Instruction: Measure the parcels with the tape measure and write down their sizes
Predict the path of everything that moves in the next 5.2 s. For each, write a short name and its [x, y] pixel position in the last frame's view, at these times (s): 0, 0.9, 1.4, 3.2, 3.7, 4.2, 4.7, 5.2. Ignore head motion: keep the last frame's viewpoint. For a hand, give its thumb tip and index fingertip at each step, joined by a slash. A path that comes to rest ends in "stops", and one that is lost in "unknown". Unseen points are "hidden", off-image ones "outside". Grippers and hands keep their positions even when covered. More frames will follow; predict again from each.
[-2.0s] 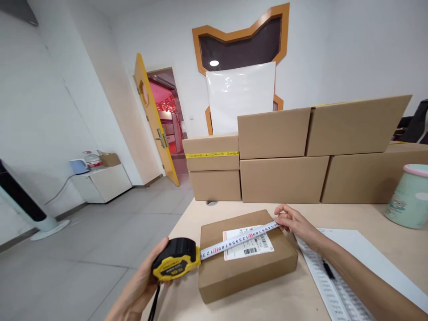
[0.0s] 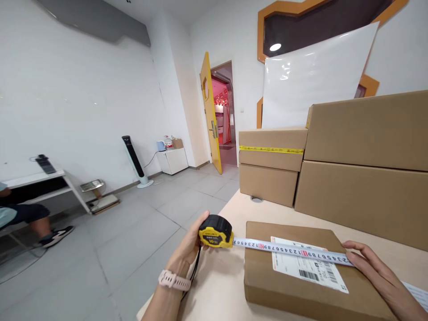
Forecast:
yellow and black tape measure: [216, 232] [216, 232] [216, 232] outside outside outside outside outside
right hand: [348, 246]/[344, 247] [346, 250]/[343, 246] [347, 248]/[343, 245] [351, 239]/[338, 232] [302, 222]/[300, 225] [307, 227]/[309, 236] [306, 231]/[308, 237] [306, 231]/[308, 236]

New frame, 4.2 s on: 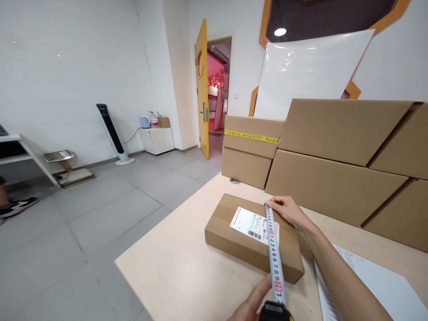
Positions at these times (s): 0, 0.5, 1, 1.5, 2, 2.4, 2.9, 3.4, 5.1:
yellow and black tape measure: [275, 313] [229, 313] [219, 309] [219, 308] [221, 305] [217, 312] [185, 232] [193, 195] [253, 275]
small flat cardboard parcel with shipping label: [253, 235] [253, 235] [253, 235] [253, 235] [253, 235] [253, 235] [253, 235] [262, 214] [251, 206]
right hand: [266, 201]/[267, 209] [265, 204]/[266, 209] [266, 205]/[267, 209] [265, 204]/[267, 209] [266, 205]/[267, 209] [279, 186]/[272, 190] [320, 270]/[306, 251] [303, 245]/[309, 216] [266, 179]/[264, 183]

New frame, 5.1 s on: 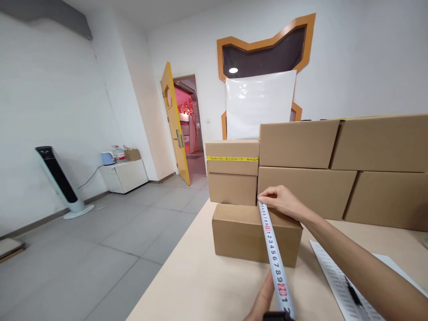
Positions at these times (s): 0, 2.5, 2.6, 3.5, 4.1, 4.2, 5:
yellow and black tape measure: [278, 317] [279, 310] [285, 315] [278, 317] [257, 304] [257, 304] [281, 280]
black and clear pen: [356, 298] [356, 298] [356, 298] [356, 298] outside outside outside
right hand: [260, 199]/[259, 203] [265, 194]/[268, 199] [284, 184]/[286, 189] [375, 295]/[394, 319] [361, 289]/[353, 284] [380, 272]/[364, 266] [411, 290]/[414, 308]

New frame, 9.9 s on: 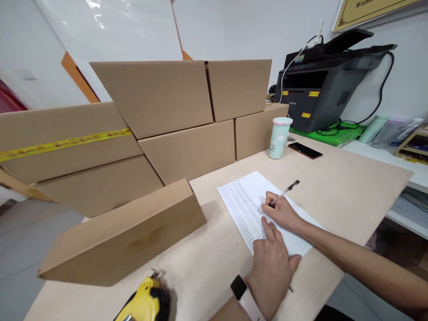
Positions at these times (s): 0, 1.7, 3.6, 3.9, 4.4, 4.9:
yellow and black tape measure: [143, 302] [143, 302] [143, 302] outside hidden outside
small flat cardboard parcel with shipping label: [128, 235] [128, 235] [128, 235] [128, 235] [145, 298] outside
black and clear pen: [284, 193] [262, 212] stops
right hand: [265, 206]/[272, 208] [276, 194]/[265, 184] [251, 196]/[245, 170] [167, 230]/[151, 196] [202, 273]/[168, 275] [179, 291]/outside

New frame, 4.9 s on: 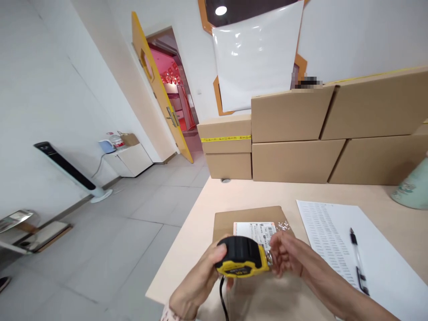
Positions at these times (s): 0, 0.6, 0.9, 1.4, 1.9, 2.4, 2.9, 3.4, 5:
yellow and black tape measure: [241, 257] [189, 234] [183, 233] [182, 235] [182, 236] [182, 236] [183, 236] [183, 239] [230, 280]
left hand: [226, 243]/[240, 246] [181, 223]/[188, 232] [176, 221]/[180, 229] [172, 223]/[178, 234] [172, 224]/[179, 236] [173, 225]/[179, 236] [173, 225]/[180, 235] [171, 229]/[180, 237] [216, 278]/[243, 264]
right hand: [282, 239]/[269, 254] [301, 211]/[306, 218] [289, 217]/[292, 223] [285, 222]/[287, 225] [286, 222]/[287, 226] [286, 222]/[287, 227] [287, 223]/[287, 227] [290, 220]/[291, 225] [278, 207]/[270, 203]

